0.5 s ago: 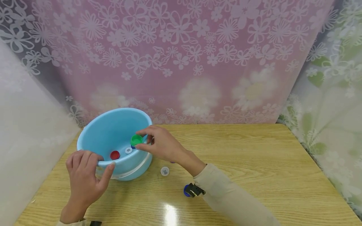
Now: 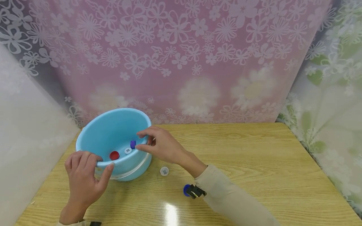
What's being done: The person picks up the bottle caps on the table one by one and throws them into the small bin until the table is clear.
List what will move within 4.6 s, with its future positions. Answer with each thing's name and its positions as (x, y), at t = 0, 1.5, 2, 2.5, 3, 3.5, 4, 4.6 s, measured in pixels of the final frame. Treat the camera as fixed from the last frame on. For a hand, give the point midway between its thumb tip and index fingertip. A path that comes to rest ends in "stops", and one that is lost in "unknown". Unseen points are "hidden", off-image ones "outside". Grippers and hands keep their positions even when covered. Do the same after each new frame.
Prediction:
blue bottle cap: (187, 190) (188, 190) (187, 189) (179, 155) (161, 120) (141, 109) (137, 114) (138, 116)
right hand: (142, 142) (189, 192) (188, 193) (181, 157) (164, 122) (144, 110) (140, 114) (139, 116)

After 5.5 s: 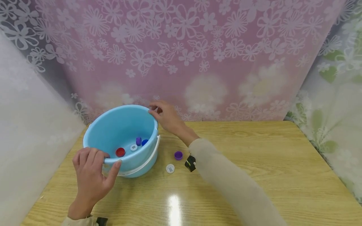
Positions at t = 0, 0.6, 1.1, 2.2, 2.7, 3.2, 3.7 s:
purple bottle cap: (179, 155) (179, 155) (179, 155) (182, 158) (180, 154) (178, 128) (159, 117)
right hand: (153, 110) (177, 133) (180, 154) (181, 160) (180, 155) (178, 127) (160, 117)

